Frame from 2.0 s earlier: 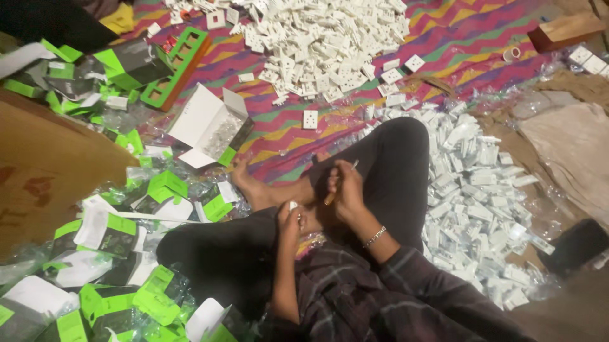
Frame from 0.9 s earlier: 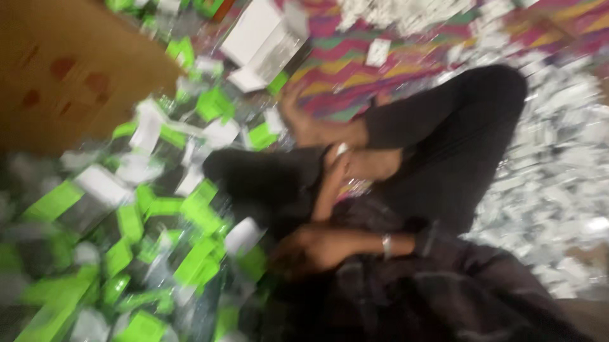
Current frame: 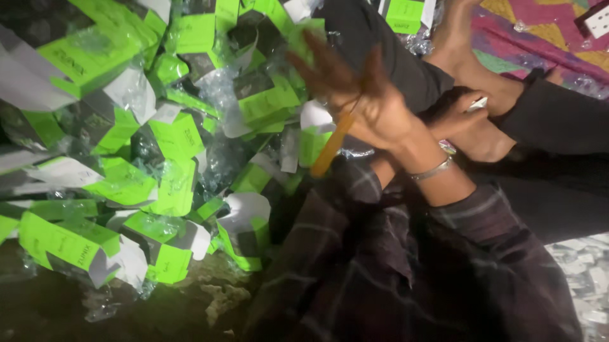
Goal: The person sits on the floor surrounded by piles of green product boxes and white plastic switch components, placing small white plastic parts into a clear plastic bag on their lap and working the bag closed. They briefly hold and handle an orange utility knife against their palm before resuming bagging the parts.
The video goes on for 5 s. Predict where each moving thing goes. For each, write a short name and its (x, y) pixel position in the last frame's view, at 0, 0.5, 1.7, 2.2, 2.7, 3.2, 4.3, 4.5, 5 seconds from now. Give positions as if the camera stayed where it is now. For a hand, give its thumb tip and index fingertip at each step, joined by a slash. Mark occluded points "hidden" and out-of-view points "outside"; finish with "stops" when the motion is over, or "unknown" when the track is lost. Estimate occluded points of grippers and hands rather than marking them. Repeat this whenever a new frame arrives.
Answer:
orange-handled screwdriver: (338, 136) (439, 110) (506, 126) (501, 129) (506, 127) (507, 124) (500, 122) stops
small white switch module: (478, 104) hidden (451, 81) (443, 75) (442, 74) (445, 75) (442, 74) stops
clear plastic wrapper: hidden (433, 66) (499, 74) (489, 76) (486, 73) (492, 77) (486, 75) stops
left hand: (433, 46)/(381, 21) (528, 22)/outside (484, 84)/(485, 79) (476, 72)/(478, 76) (476, 73)/(477, 78) (477, 74)/(479, 73) (471, 74)/(473, 75) stops
right hand: (382, 61)/(313, 40) (554, 13)/outside outside outside outside outside (607, 54)/outside (604, 54)/outside (608, 52)/(508, 1)

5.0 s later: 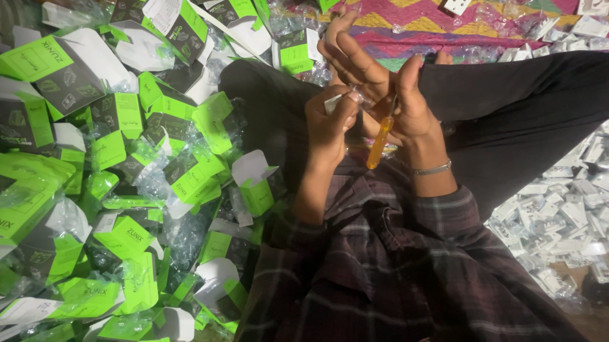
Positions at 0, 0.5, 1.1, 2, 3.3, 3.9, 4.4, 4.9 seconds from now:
orange-handled screwdriver: (383, 133) (381, 134) (385, 110) (397, 76) (405, 86) hidden hidden hidden
small white switch module: (333, 104) (332, 103) hidden hidden (373, 109) (377, 108) (466, 23) hidden
left hand: (354, 96)/(356, 99) (354, 96)/(358, 96) (237, 124)/(240, 130) (159, 126)/(175, 125) (377, 87)/(387, 79) (375, 81)/(388, 78) (371, 85)/(387, 85) (381, 90)/(388, 87)
right hand: (423, 60)/(342, 44) (419, 66)/(334, 45) (440, 38)/(358, 25) (466, 25)/(393, 33) (405, 80)/(406, 68) (375, 57)/(381, 54) (471, 56)/(469, 42) (541, 157)/(578, 143)

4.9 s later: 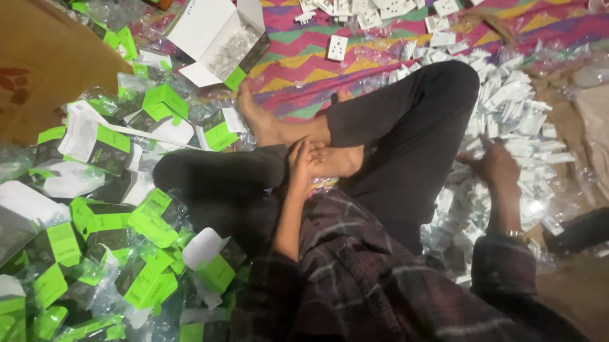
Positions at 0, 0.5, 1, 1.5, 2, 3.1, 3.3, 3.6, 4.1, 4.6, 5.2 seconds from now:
orange-handled screwdriver: hidden hidden hidden (326, 149) (317, 164) (316, 163) (321, 157) (328, 147) (340, 131) (318, 143) (333, 137)
small white switch module: hidden (492, 142) (298, 160) (303, 158) (303, 162) (305, 167) (309, 162) (312, 151) (304, 154) (304, 147) (308, 145)
left hand: (306, 141)/(313, 136) (308, 141)/(315, 136) (285, 145)/(296, 141) (290, 141)/(305, 145) (290, 143)/(303, 149) (295, 147)/(309, 154) (301, 145)/(311, 152) (321, 153)/(316, 149) (305, 151)/(303, 145) (301, 146)/(305, 140) (304, 145)/(305, 139)
right hand: (460, 152)/(483, 131) (484, 139)/(490, 135) (373, 144)/(372, 136) (342, 163)/(329, 151) (315, 168)/(309, 163) (311, 171)/(316, 171) (314, 166)/(320, 165) (318, 156)/(322, 155) (330, 138)/(324, 135) (314, 143)/(312, 140) (325, 131)/(319, 139)

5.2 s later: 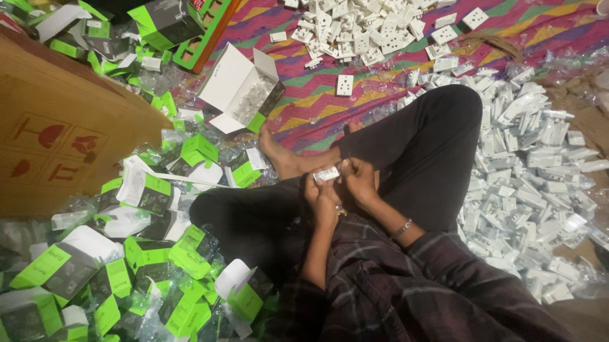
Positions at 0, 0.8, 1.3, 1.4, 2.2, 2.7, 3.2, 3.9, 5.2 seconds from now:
orange-handled screwdriver: (350, 165) (330, 179) (331, 177) (332, 178) (336, 185) (349, 171) (342, 180) (356, 169) hidden
small white switch module: (327, 175) (317, 183) (316, 182) (316, 182) (319, 180) (333, 188) (332, 190) (322, 191) (315, 194)
left hand: (323, 175)/(323, 169) (306, 179)/(321, 171) (303, 178)/(318, 172) (303, 178)/(316, 171) (327, 180)/(319, 168) (332, 190)/(329, 171) (326, 185)/(329, 173) (324, 187)/(326, 176) (324, 188)/(319, 188)
right hand: (342, 160)/(337, 168) (321, 186)/(322, 187) (328, 189)/(320, 182) (326, 189)/(317, 179) (332, 190)/(328, 180) (342, 177)/(340, 171) (331, 185)/(332, 181) (341, 169)/(342, 171) (326, 190)/(325, 190)

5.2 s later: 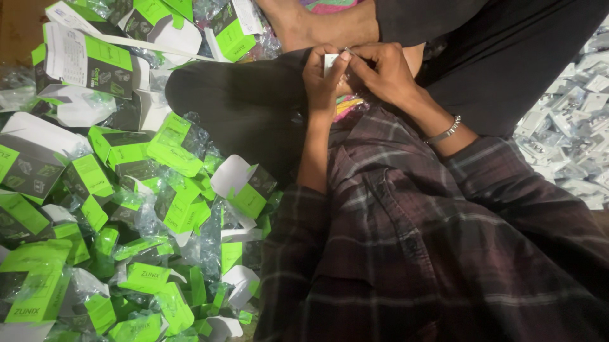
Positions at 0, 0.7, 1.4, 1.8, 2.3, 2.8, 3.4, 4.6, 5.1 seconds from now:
small white switch module: (332, 64) (332, 63) (332, 63) (333, 63) (340, 47) (331, 47) (334, 56) (350, 50) (351, 57)
left hand: (344, 55)/(338, 55) (343, 55)/(338, 54) (344, 54)/(339, 54) (344, 56)/(339, 52) (334, 51)/(335, 27) (324, 47)/(320, 25) (329, 46)/(336, 32) (346, 43)/(355, 44) (348, 44)/(349, 38)
right hand: (349, 57)/(346, 58) (348, 59)/(347, 60) (349, 59)/(347, 58) (348, 58)/(344, 55) (344, 68)/(350, 48) (349, 57)/(348, 47) (348, 60)/(348, 59) (353, 53)/(351, 38) (356, 47)/(350, 35)

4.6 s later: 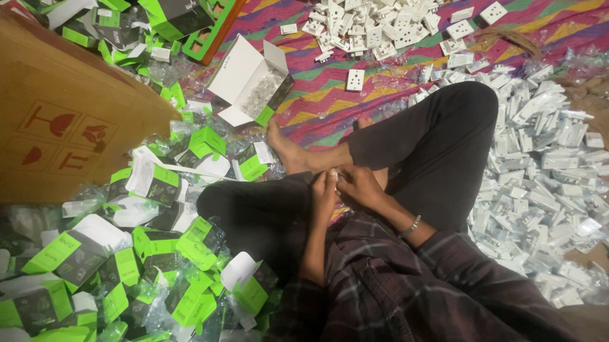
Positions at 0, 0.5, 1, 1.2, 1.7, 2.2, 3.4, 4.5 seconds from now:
left hand: (332, 174)/(340, 174) (334, 174)/(335, 170) (331, 174)/(331, 165) (331, 177)/(332, 169) (333, 178)/(334, 167) (335, 180)/(338, 170) (348, 183)/(350, 181) (323, 168)/(326, 160)
right hand: (337, 180)/(336, 170) (340, 176)/(335, 168) (340, 174)/(337, 171) (337, 174)/(336, 169) (343, 164)/(340, 165) (350, 168)/(344, 162) (372, 148)/(371, 148) (336, 191)/(333, 178)

